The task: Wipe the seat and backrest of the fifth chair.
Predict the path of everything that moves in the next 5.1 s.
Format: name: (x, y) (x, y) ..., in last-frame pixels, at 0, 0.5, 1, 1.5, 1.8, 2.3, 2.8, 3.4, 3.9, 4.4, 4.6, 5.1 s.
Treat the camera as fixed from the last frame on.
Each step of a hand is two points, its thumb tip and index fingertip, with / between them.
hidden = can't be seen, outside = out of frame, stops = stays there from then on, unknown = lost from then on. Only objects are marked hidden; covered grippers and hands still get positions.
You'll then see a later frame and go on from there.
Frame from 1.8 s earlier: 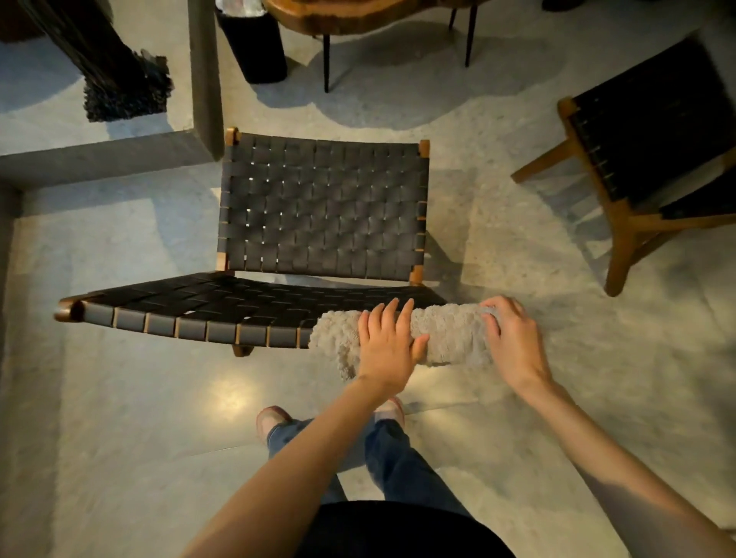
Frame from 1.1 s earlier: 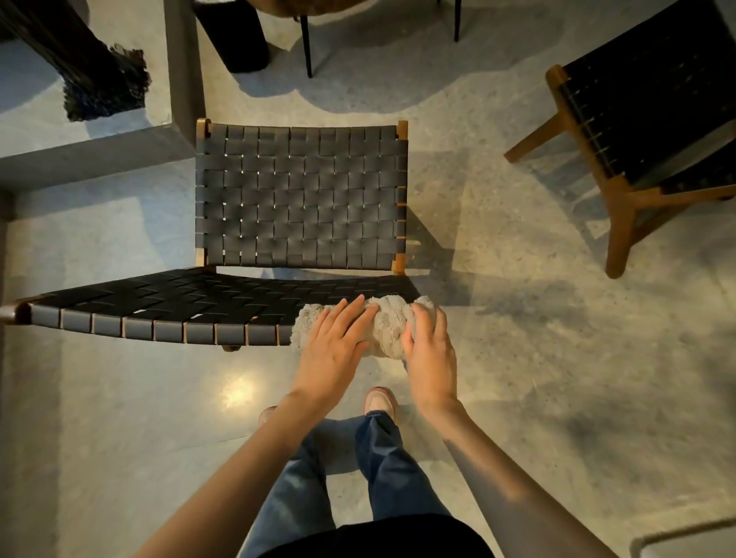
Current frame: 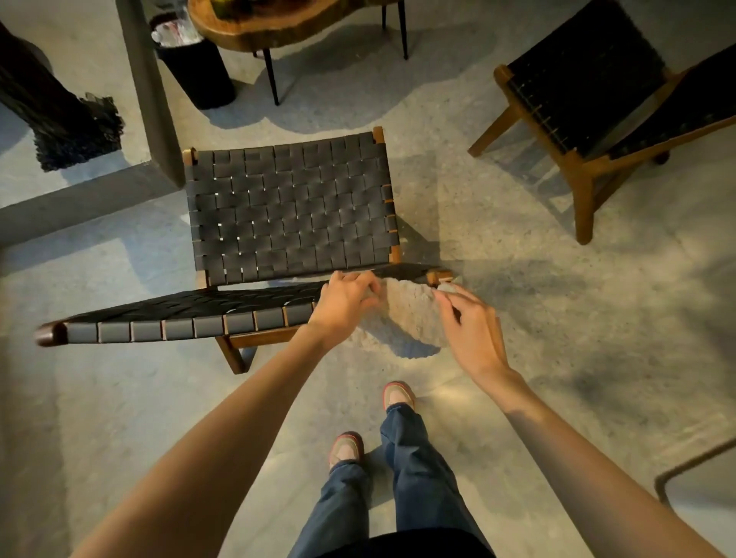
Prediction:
gray fluffy cleaning cloth: (405, 315) (383, 370) (406, 354) (403, 308) (418, 305) (424, 287) (420, 281) (402, 283) (404, 284) (395, 283) (394, 284) (397, 291)
left hand: (377, 295)/(378, 292) (344, 364)/(348, 356) (369, 352)/(374, 344) (379, 312)/(378, 300) (390, 313)/(387, 295) (422, 296)/(422, 278) (416, 290)/(413, 273) (399, 288)/(400, 276) (406, 288)/(403, 276) (398, 289)/(400, 279) (395, 289)/(398, 283) (397, 292)/(395, 282)
right hand: (437, 300)/(435, 289) (424, 365)/(428, 353) (436, 343)/(434, 342) (428, 305)/(429, 303) (438, 300)/(440, 293) (438, 295)/(448, 272) (441, 289)/(436, 278) (412, 285)/(409, 274) (415, 287)/(414, 276) (408, 287)/(403, 274) (410, 287)/(405, 284) (405, 288)/(402, 287)

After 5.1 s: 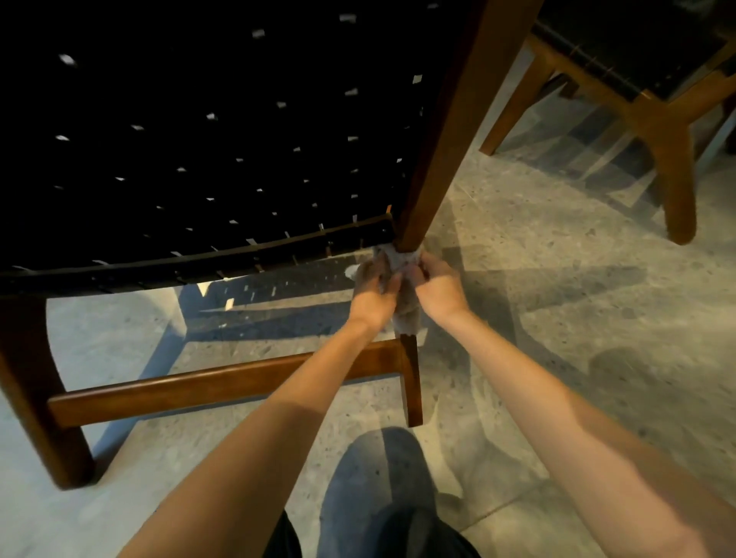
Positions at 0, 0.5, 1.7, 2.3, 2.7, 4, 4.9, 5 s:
gray fluffy cleaning cloth: (398, 276) (402, 312) (408, 405) (406, 361) (362, 298) outside (349, 69) outside
left hand: (397, 275)/(391, 261) (398, 298)/(398, 307) (398, 406)/(404, 396) (387, 364)/(386, 336) (311, 256)/(306, 243) (174, 108)/outside (118, 163)/(130, 41) (105, 161)/(101, 25)
right hand: (414, 265)/(408, 268) (407, 295)/(402, 303) (405, 388)/(412, 378) (416, 347)/(417, 329) (390, 256)/(401, 241) outside (316, 104)/(277, 79) (261, 48)/outside

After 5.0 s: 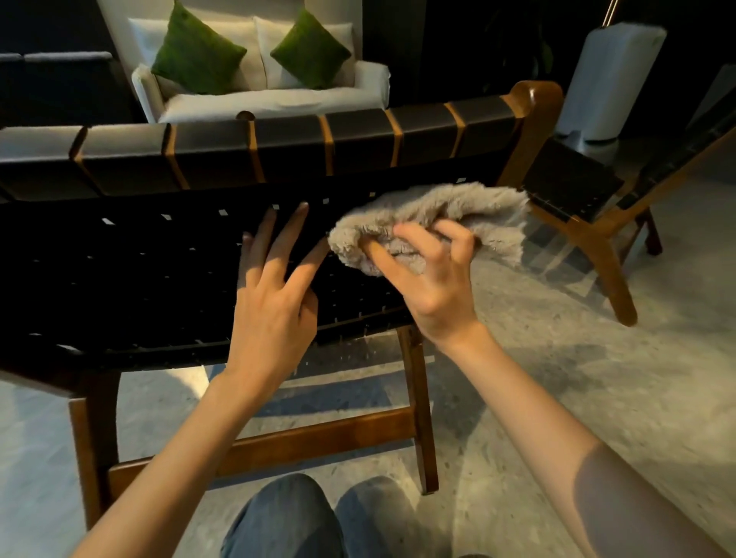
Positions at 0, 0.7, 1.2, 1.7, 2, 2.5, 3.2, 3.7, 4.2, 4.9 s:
gray fluffy cleaning cloth: (428, 222) (399, 279) (387, 301) (374, 278) (352, 207) (337, 305) (309, 214) (292, 291) (278, 329) (233, 270)

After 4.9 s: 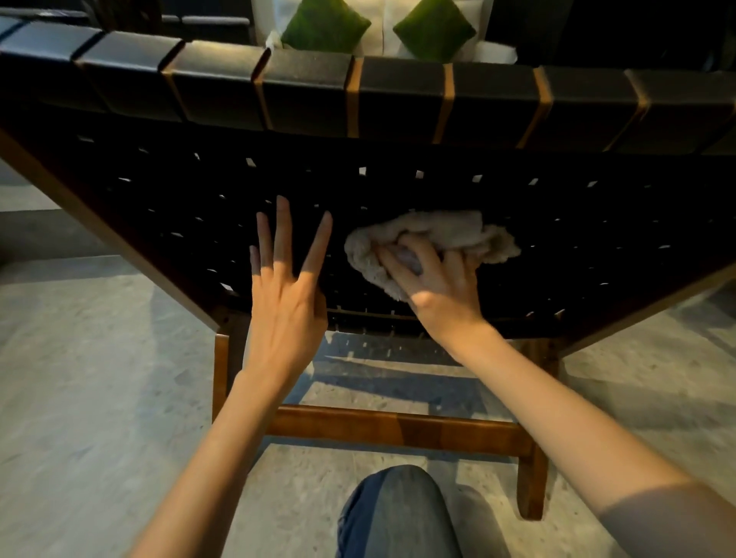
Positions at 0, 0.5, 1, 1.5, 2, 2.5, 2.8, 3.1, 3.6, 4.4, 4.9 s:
gray fluffy cleaning cloth: (425, 245) (386, 310) (349, 186) (341, 286) (293, 266) (265, 193) (288, 281) (293, 301) (140, 162) (250, 286) (279, 298)
left hand: (310, 280)/(316, 215) (279, 305)/(294, 236) (239, 286)/(238, 206) (242, 294)/(240, 224) (177, 304)/(148, 240) (166, 283)/(126, 215) (163, 283)/(122, 215) (150, 290)/(116, 215) (85, 293)/(37, 204) (140, 331)/(130, 253) (193, 353)/(202, 288)
right hand: (406, 275)/(382, 244) (397, 334)/(359, 319) (321, 176)/(288, 155) (336, 325)/(317, 300) (306, 268)/(257, 245) (227, 225)/(187, 180) (273, 304)/(239, 273) (277, 323)/(261, 318) (134, 161)/(91, 122) (240, 338)/(236, 312) (276, 321)/(264, 298)

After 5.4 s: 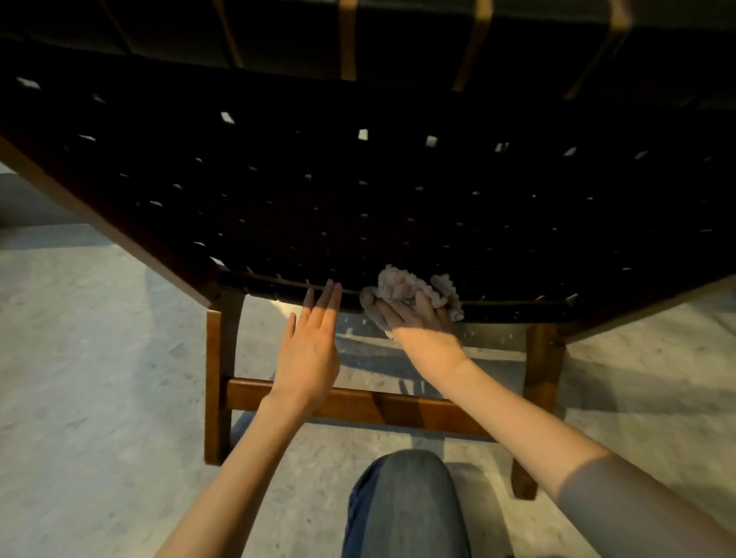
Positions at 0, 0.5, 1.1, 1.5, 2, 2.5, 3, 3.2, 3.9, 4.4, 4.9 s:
gray fluffy cleaning cloth: (411, 298) (576, 313) outside outside (585, 325) (586, 389) (557, 357) (551, 399) (550, 414) (487, 447) (459, 449)
left hand: (331, 334)/(336, 280) (445, 347)/(464, 303) (461, 330)/(472, 293) (463, 320)/(470, 293) (462, 321)/(473, 289) (465, 356)/(477, 312) (455, 372)/(472, 331) (454, 399)/(473, 355) (458, 397)/(474, 356) (461, 422)/(466, 378) (445, 421)/(443, 401)
right hand: (383, 340)/(380, 320) (555, 342)/(535, 318) outside outside (563, 350)/(559, 310) (569, 415)/(554, 368) (534, 377)/(529, 347) (531, 425)/(520, 381) (519, 427)/(514, 386) (478, 433)/(473, 405) (440, 454)/(462, 440)

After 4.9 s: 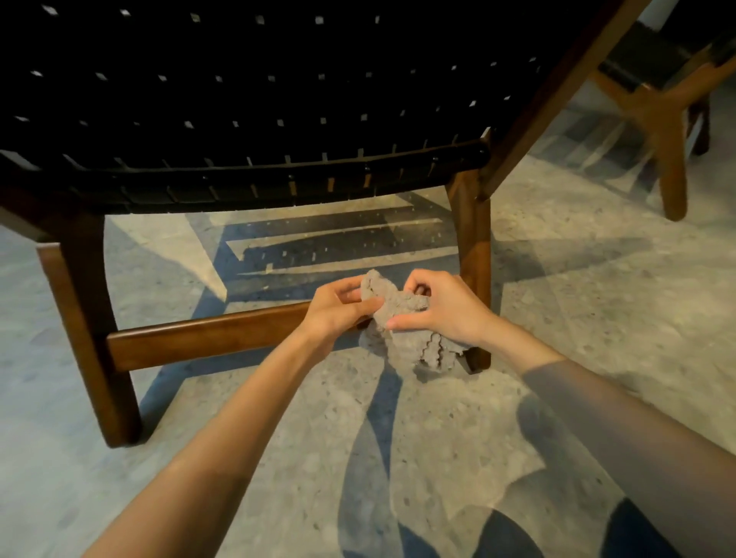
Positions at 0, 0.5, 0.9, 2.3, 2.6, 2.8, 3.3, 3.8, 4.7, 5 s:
gray fluffy cleaning cloth: (403, 320) (413, 270) (634, 36) (537, 114) (502, 164) (487, 222) (467, 214) (473, 267) (465, 314) (476, 348)
left hand: (382, 298)/(377, 280) (393, 245)/(392, 242) (573, 6)/(554, 54) (522, 99)/(514, 96) (503, 158)/(500, 157) (484, 207)/(482, 213) (478, 205)/(465, 183) (486, 264)/(469, 242) (493, 328)/(466, 307) (483, 348)/(462, 326)
right hand: (382, 325)/(403, 306) (463, 239)/(462, 233) outside (577, 88)/(584, 58) (532, 154)/(517, 149) (519, 195)/(516, 212) (484, 201)/(473, 196) (488, 267)/(485, 284) (487, 300)/(475, 287) (488, 337)/(488, 348)

